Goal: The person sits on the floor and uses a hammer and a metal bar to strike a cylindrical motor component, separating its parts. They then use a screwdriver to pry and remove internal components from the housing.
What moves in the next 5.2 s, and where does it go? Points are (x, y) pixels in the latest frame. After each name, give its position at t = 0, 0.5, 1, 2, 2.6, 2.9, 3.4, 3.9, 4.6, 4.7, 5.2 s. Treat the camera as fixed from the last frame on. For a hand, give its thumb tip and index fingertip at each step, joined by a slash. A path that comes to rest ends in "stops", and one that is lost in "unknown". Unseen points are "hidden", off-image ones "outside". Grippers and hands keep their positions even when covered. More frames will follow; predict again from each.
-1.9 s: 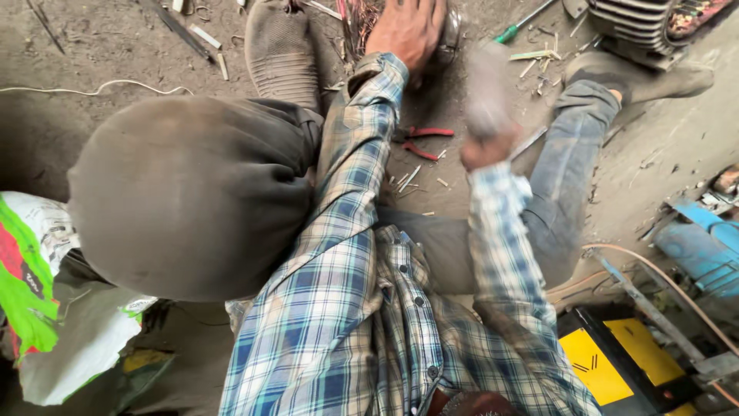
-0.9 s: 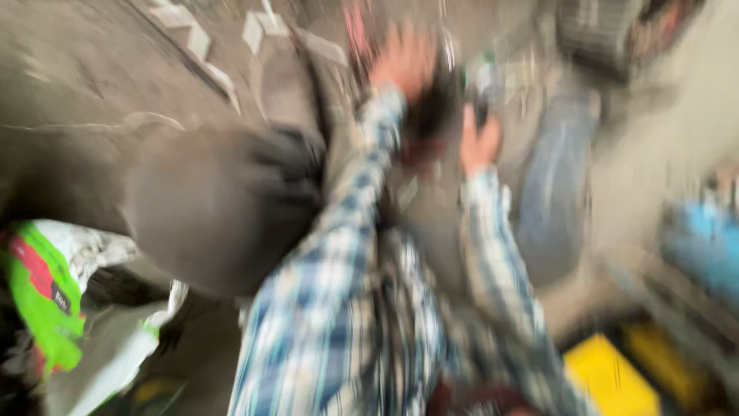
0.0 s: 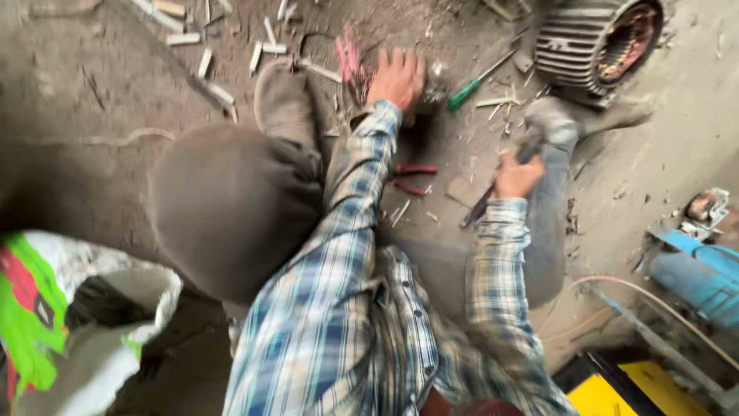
metal hammer: (537, 136) (497, 131) (695, 223) (682, 271) (637, 159) (543, 140) (493, 140) (477, 155) stops
small cylindrical stator core with copper wires: (406, 84) (413, 68) (415, 67) (421, 70) (432, 73) (435, 72) (440, 81) (454, 80) (455, 78) stops
bunch of slotted metal lamination rings: hidden hidden hidden hidden hidden hidden (510, 89) (510, 89) (503, 89) (500, 89) (478, 70)
left hand: (411, 80)/(417, 27) (417, 60)/(421, 35) (420, 61)/(425, 37) (424, 71)/(430, 45) (422, 78)/(432, 50) (418, 75)/(431, 47) (409, 76)/(424, 49) (395, 103)/(417, 45) (401, 91)/(420, 56) (400, 86)/(421, 55) (399, 79)/(424, 52)
right hand: (505, 143)/(523, 130) (478, 118)/(486, 110) (589, 166)/(610, 155) (533, 134)/(551, 119) (571, 139)/(607, 128) (501, 115)/(513, 106) (463, 140)/(468, 141) (488, 92)/(515, 87) (511, 88)/(518, 72) (504, 91)/(516, 76) (477, 80)/(487, 71)

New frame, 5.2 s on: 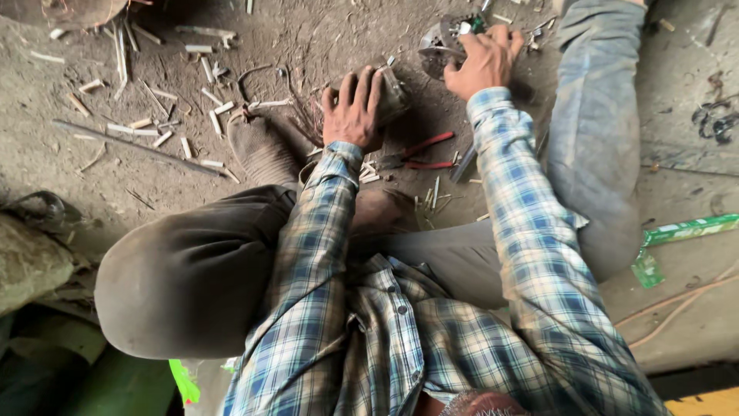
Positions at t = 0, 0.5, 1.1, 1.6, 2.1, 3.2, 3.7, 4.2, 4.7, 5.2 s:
small cylindrical stator core with copper wires: (374, 99) (379, 107) (362, 112) stops
bunch of slotted metal lamination rings: (448, 52) (507, 75) (657, 133) (674, 132) (628, 160) (551, 166) (547, 152) (553, 137) (544, 133) (536, 132)
slotted metal lamination ring: (450, 28) (450, 28) (442, 52) (443, 46) (479, 101) (534, 145) (535, 134) (522, 125) (512, 125) (508, 125)
left hand: (364, 107)/(374, 71) (373, 116)/(380, 72) (411, 32)/(401, 17) (433, 45)/(426, 27) (472, 92)/(469, 36) (528, 133)/(523, 129) (520, 120)/(526, 108) (498, 104)/(505, 112) (488, 100)/(498, 105) (480, 95)/(495, 100)

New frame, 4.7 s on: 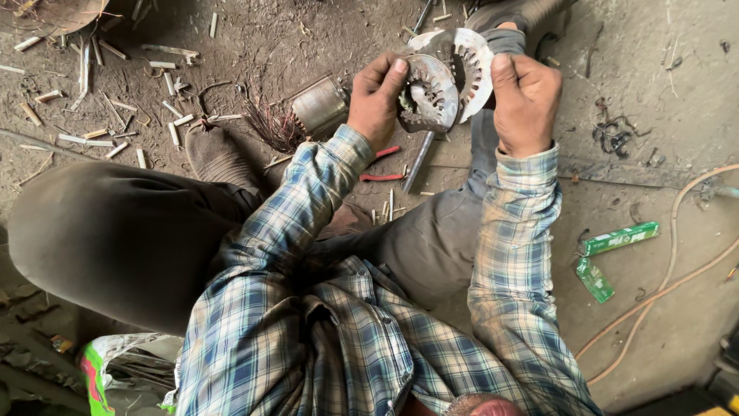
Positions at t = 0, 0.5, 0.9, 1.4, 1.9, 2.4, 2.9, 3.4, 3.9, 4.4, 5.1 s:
bunch of slotted metal lamination rings: (448, 79) (441, 77) (450, 74) (417, 68) hidden hidden hidden (214, 228) (239, 139) (271, 28) hidden
slotted metal lamination ring: (428, 88) (425, 87) (442, 82) (412, 76) hidden hidden hidden hidden hidden hidden hidden
left hand: (404, 64)/(415, 71) (398, 62)/(412, 69) (417, 57)/(424, 45) (407, 38)/outside outside (181, 187)/(152, 167) (219, 237)/(214, 233) (216, 228)/(203, 224) (189, 145)/(183, 145) (259, 23)/(273, 17) (306, 61)/(313, 16)
right hand: (496, 55)/(484, 80) (481, 70)/(482, 78) (499, 74)/(493, 75) (467, 48)/(462, 51) (421, 39)/(417, 32) (397, 69)/(391, 54) (375, 82)/(374, 58) (363, 86)/(361, 47) (389, 64)/(388, 15) (400, 63)/(397, 5) (420, 40)/(407, 18)

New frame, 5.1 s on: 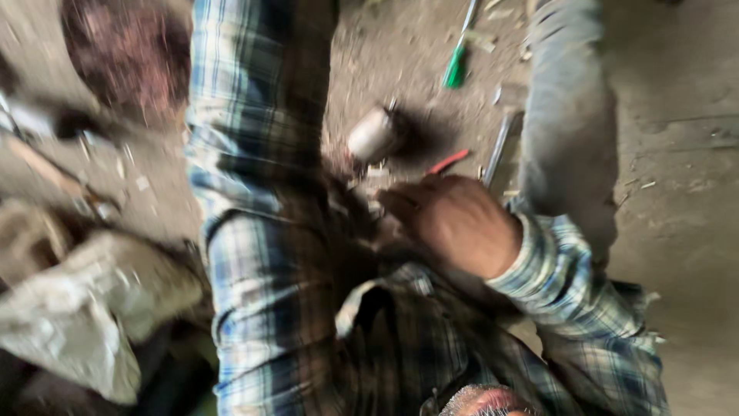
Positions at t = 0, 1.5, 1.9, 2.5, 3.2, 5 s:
metal hammer: (503, 133) (511, 118) (504, 109) (518, 99) (480, 104) (510, 97)
small cylindrical stator core with copper wires: (374, 136) (378, 147) (374, 153) (387, 147) (413, 134) (415, 130)
left hand: (342, 157)/(338, 113) (386, 175)/(362, 132) (390, 168)/(366, 134) (382, 172)/(364, 135) (379, 157)/(369, 132) (382, 152)/(376, 128)
right hand: (410, 216)/(393, 196) (450, 159)/(452, 148) (497, 107)/(519, 104) (493, 123)/(502, 125) (440, 150)/(452, 142) (443, 159)/(450, 150)

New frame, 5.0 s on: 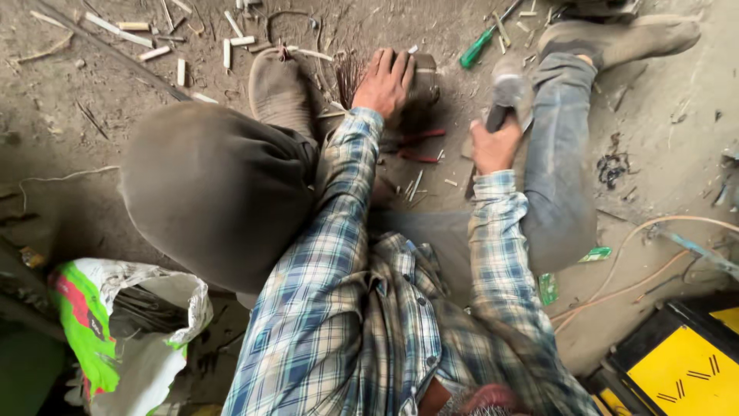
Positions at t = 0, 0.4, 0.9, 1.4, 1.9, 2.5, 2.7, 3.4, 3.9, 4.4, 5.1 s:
metal hammer: (502, 102) (483, 132) (574, 155) (493, 93) (534, 161) (650, 182) (509, 119) (646, 182) (515, 102) (463, 115) (546, 165)
small cylindrical stator core with copper wires: (408, 81) (409, 84) (416, 85) (416, 77) (419, 88) (427, 85) (426, 81) (426, 89) (424, 80) (419, 102) (424, 101)
left hand: (402, 80)/(410, 52) (405, 86)/(413, 58) (411, 88)/(419, 62) (412, 92)/(421, 65) (411, 89)/(422, 62) (415, 92)/(427, 63) (413, 90)/(424, 62) (411, 91)/(421, 65) (421, 114)/(408, 59) (414, 108)/(422, 77) (415, 110)/(423, 83)
right hand: (477, 119)/(488, 115) (517, 138)/(524, 135) (490, 143)/(506, 123) (471, 133)/(488, 124) (526, 132)/(536, 133) (587, 136)/(608, 127) (497, 109)/(507, 96) (575, 135)/(609, 125) (490, 122)/(504, 108) (474, 121)/(484, 107) (504, 126)/(514, 123)

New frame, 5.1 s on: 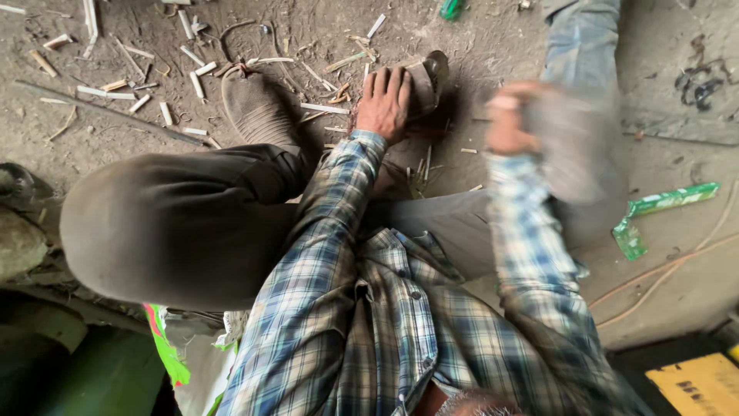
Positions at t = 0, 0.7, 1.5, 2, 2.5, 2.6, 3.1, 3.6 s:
metal hammer: (560, 133) (697, 148) (479, 57) (534, 59) (449, 79) (446, 96) (489, 76) (621, 123)
small cylindrical stator core with copper wires: (409, 89) (408, 81) (391, 71) (407, 74) (399, 67) (394, 95) (365, 51) (360, 52)
left hand: (401, 101)/(403, 69) (400, 100)/(398, 67) (402, 101)/(376, 38) (396, 109)/(390, 43) (393, 100)/(385, 40) (387, 86)/(393, 38) (365, 95)/(341, 16) (355, 85)/(339, 23)
right hand: (499, 98)/(510, 91) (568, 90)/(579, 80) (467, 93)/(484, 74) (517, 60)/(530, 48) (449, 106)/(459, 91) (452, 119)/(461, 103) (464, 106)/(471, 87) (505, 107)/(510, 103)

